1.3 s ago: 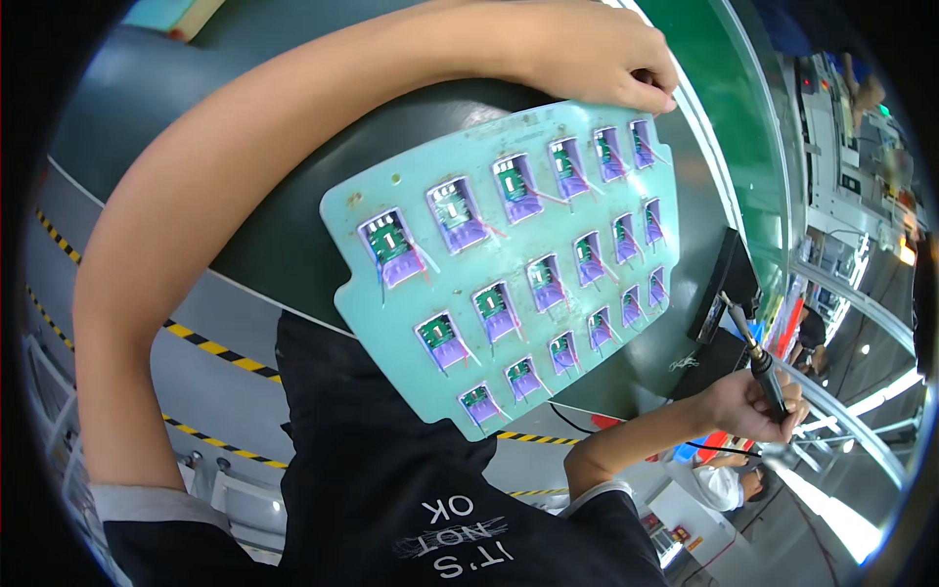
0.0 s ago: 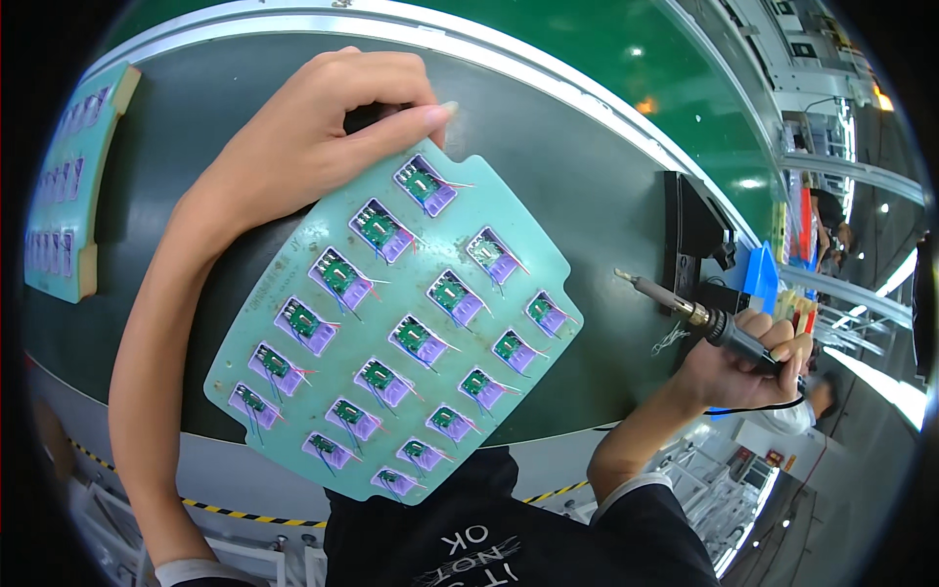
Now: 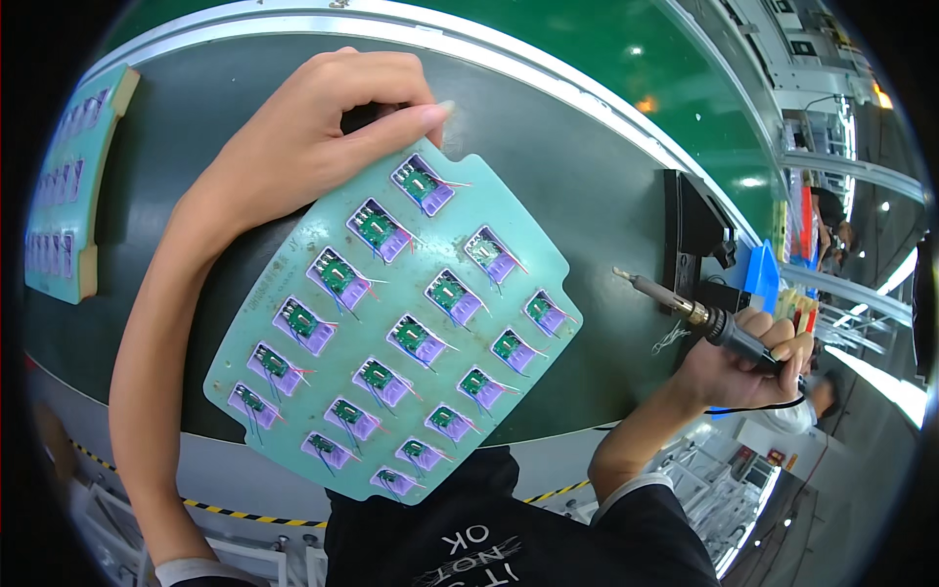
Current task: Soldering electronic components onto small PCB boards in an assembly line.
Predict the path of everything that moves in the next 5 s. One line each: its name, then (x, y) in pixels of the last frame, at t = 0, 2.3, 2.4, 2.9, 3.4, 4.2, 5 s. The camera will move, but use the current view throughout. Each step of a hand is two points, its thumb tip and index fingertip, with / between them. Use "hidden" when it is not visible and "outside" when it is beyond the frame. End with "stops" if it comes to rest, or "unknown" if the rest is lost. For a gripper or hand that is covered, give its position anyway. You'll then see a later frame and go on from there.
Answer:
soldering iron: (712, 323) (738, 315) (762, 324) (764, 321) (766, 320) (772, 327) (742, 339)
red-edged jig tray of circuit boards: (399, 330) (403, 326) (409, 323) (400, 317) (405, 318) (425, 313) (379, 315)
green slotted jig cover plate: (399, 330) (403, 326) (409, 323) (400, 317) (405, 318) (425, 313) (379, 315)
left hand: (429, 118)/(405, 140) (433, 119)/(413, 140) (436, 120)/(414, 139) (452, 108)/(423, 128) (462, 108)/(434, 123) (471, 113)/(448, 115) (427, 117)/(397, 130)
right hand: (801, 359)/(776, 362) (805, 389)/(782, 381) (816, 389)/(790, 387) (792, 375)/(768, 374) (791, 376)/(769, 370) (791, 383)/(779, 368) (768, 381)/(758, 382)

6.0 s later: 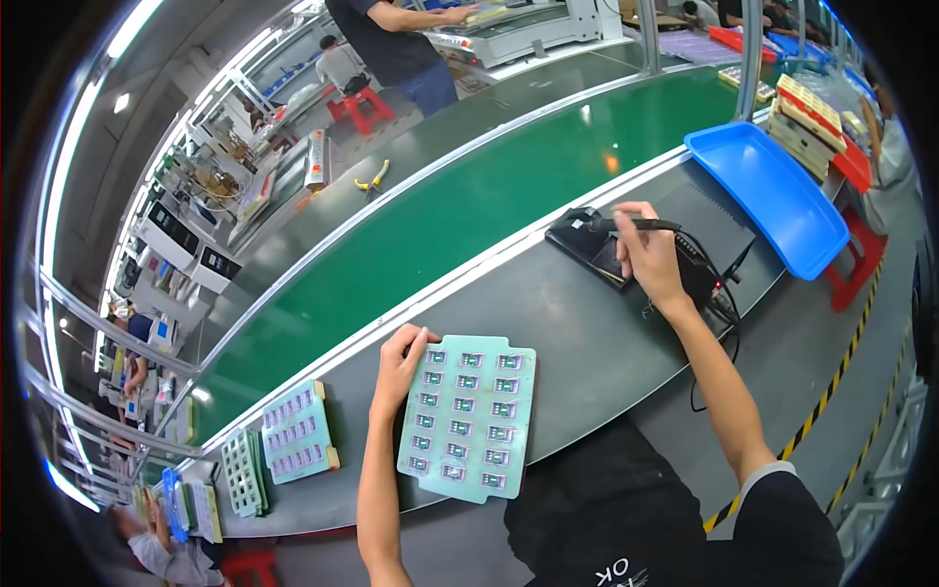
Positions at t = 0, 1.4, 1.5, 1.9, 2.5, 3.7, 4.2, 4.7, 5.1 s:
soldering iron: (643, 225) (616, 221) stops
red-edged jig tray of circuit boards: (465, 415) (509, 420) (498, 408) (407, 262) (385, 239) (410, 229) (424, 227) stops
green slotted jig cover plate: (465, 415) (506, 426) (494, 412) (404, 258) (383, 236) (407, 226) (417, 223) (304, 219) (211, 340)
left hand: (419, 334)/(427, 341) (421, 443)/(446, 433) (414, 423)/(437, 414) (352, 278)/(369, 275) (340, 252)/(353, 253) (419, 273)/(412, 256) (410, 255)/(402, 255) (256, 221)/(259, 235) (163, 382)/(171, 378)
right hand: (615, 223)/(617, 217) (586, 464)/(566, 454) (570, 445)/(552, 441) (459, 243)/(448, 276) (433, 206)/(421, 217) (443, 246)/(441, 235) (432, 327)/(430, 318) (435, 342)/(431, 333) (414, 236)/(416, 220)

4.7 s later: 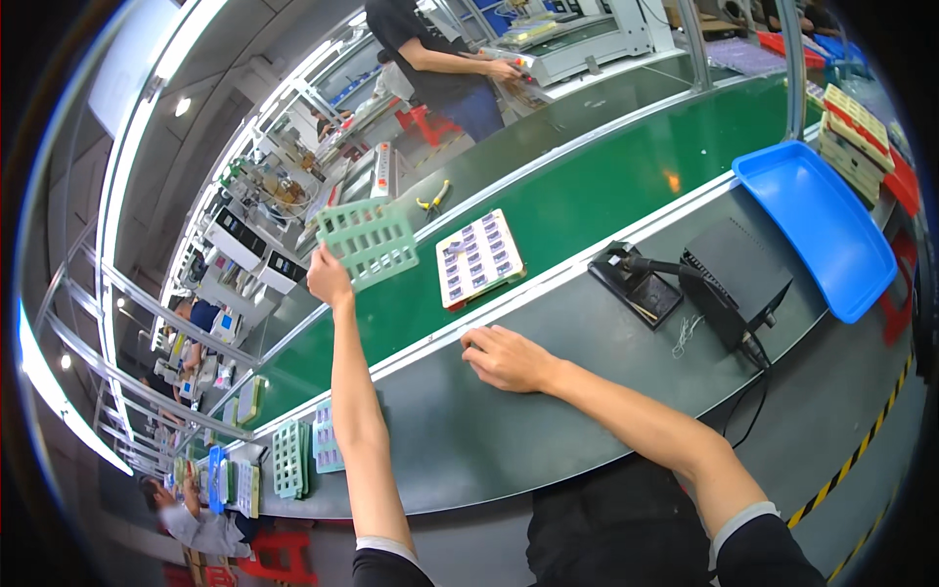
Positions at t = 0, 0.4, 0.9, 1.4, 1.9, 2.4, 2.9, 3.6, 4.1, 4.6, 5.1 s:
green slotted jig cover plate: (367, 242) (275, 343) (263, 489) (287, 511) (265, 508) (271, 512) (283, 514) (278, 496) (239, 468) (270, 466) (284, 467)
left hand: (320, 243)/(324, 254) (225, 375)/(234, 372) (232, 533)/(245, 527) (252, 549)/(260, 545) (236, 549)/(244, 545) (241, 556)/(253, 550) (250, 556)/(252, 550) (253, 534)/(262, 530) (214, 484)/(224, 484) (257, 493)/(251, 489) (303, 508)/(294, 497)
right hand: (478, 366)/(474, 358) (466, 266)/(468, 251) (465, 231)/(464, 220) (475, 230)/(470, 222) (482, 215)/(468, 214) (487, 216)/(475, 214) (482, 215)/(475, 212) (461, 190)/(451, 182) (456, 400)/(427, 402) (488, 401)/(462, 404) (486, 399)/(462, 405)

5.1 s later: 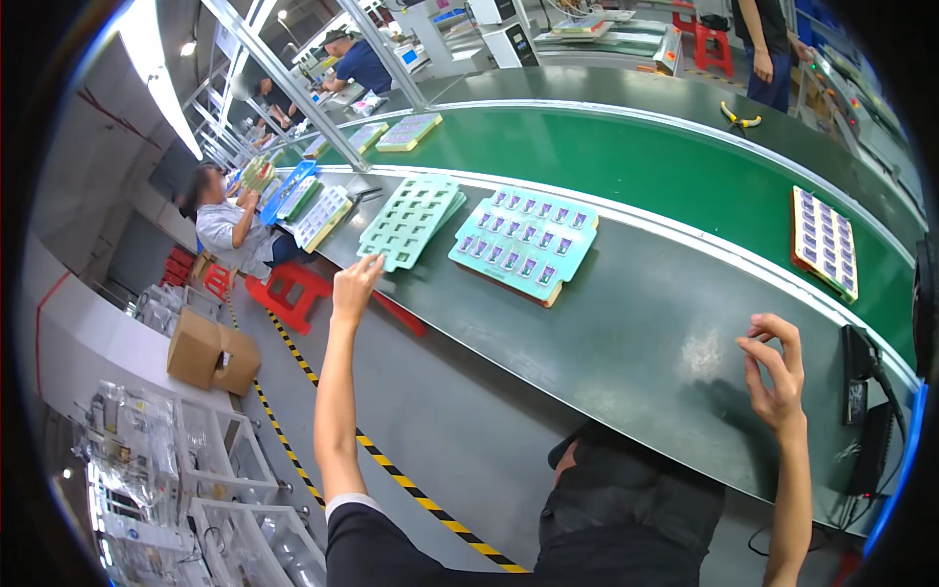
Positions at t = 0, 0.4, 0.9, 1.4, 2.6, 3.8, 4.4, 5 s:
green slotted jig cover plate: (406, 220) (414, 218) (417, 208) (333, 189) stops
yellow-edged jig tray of circuit boards: (525, 242) (525, 242) (525, 242) (532, 244) (570, 316) (615, 379) (602, 391) (571, 371)
green slotted jig cover plate: (525, 239) (525, 239) (525, 239) (532, 241) (569, 315) (614, 379) (602, 391) (571, 370)
left hand: (381, 276)/(382, 257) (406, 264)/(384, 250) (412, 216)/(403, 209) (465, 208)/(480, 207) (616, 141)/(652, 149) (601, 166)/(653, 175) (604, 168)/(654, 184) (599, 186)/(639, 168)
right hand: (750, 355)/(744, 344) (739, 363)/(732, 350) (726, 366)/(720, 353) (721, 371)/(718, 356) (510, 436)/(523, 372) (676, 413)/(687, 392) (667, 411)/(685, 391) (653, 407)/(672, 388)

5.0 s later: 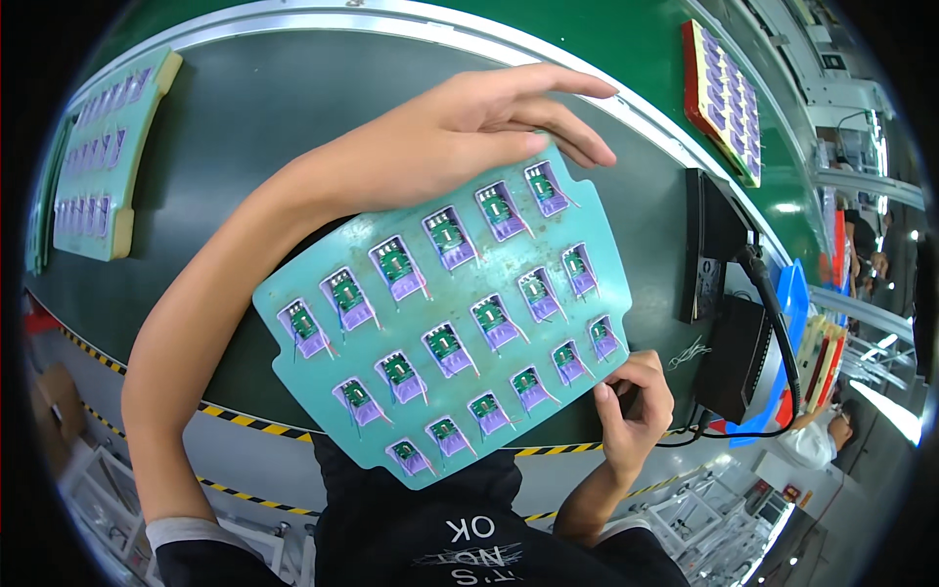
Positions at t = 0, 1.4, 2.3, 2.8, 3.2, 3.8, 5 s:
yellow-edged jig tray of circuit boards: (448, 316) (445, 312) (461, 293) (465, 291) (464, 287) (450, 269) outside
green slotted jig cover plate: (448, 316) (427, 297) (470, 269) (480, 267) (472, 275) (465, 280) outside
left hand: (564, 149)/(616, 109) (514, 155)/(592, 160) (547, 135)/(606, 138) (527, 119)/(577, 116) (178, 327)/(243, 326) (245, 285)/(278, 247) outside
right hand: (589, 382)/(610, 371) (591, 372)/(601, 360) (614, 356)/(613, 354) (613, 351)/(613, 352) (601, 354)/(602, 354) (581, 385)/(579, 362) (566, 402)/(571, 375)

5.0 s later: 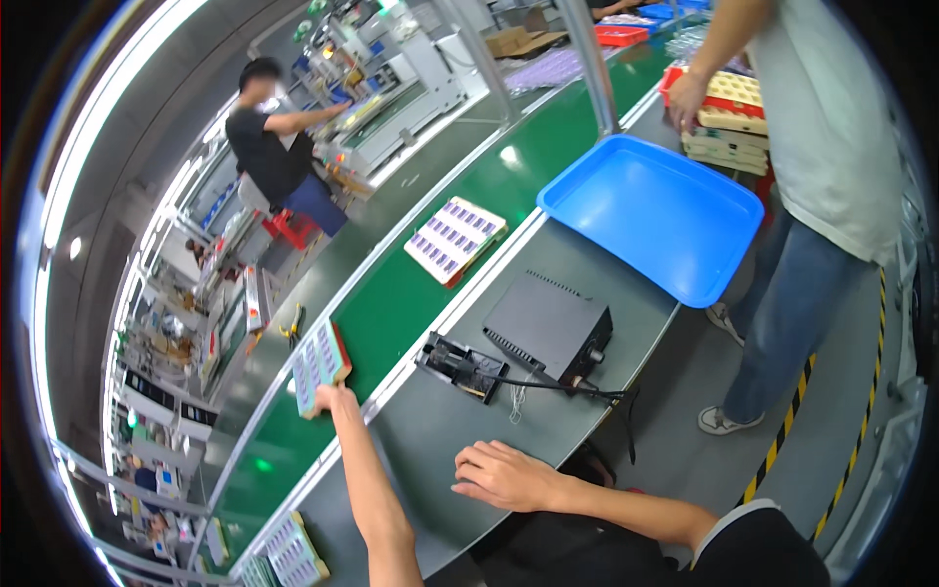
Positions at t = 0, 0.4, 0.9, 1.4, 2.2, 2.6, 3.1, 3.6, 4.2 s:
yellow-edged jig tray of circuit boards: (320, 367) (326, 359) (324, 362) (312, 404) stops
green slotted jig cover plate: (315, 367) (323, 358) (324, 356) (280, 361) outside outside stops
circuit board jig with green cover: (295, 553) (295, 553) (295, 553) (295, 553) (295, 553) (295, 553) (305, 547) (393, 522) (421, 504)
left hand: (309, 387)/(308, 382) (318, 379)/(328, 381) (325, 377)/(329, 377) (235, 399)/(253, 405) outside outside (256, 545)/(273, 546) (363, 458)/(372, 456) (316, 457)/(335, 438)
right hand: (457, 497)/(465, 483) (464, 494)/(466, 476) (460, 495)/(461, 480) (463, 478)/(461, 473) (464, 480)/(457, 473) (460, 480)/(454, 473) (448, 494)/(443, 480) (467, 517)/(443, 491) (456, 496)/(456, 472)

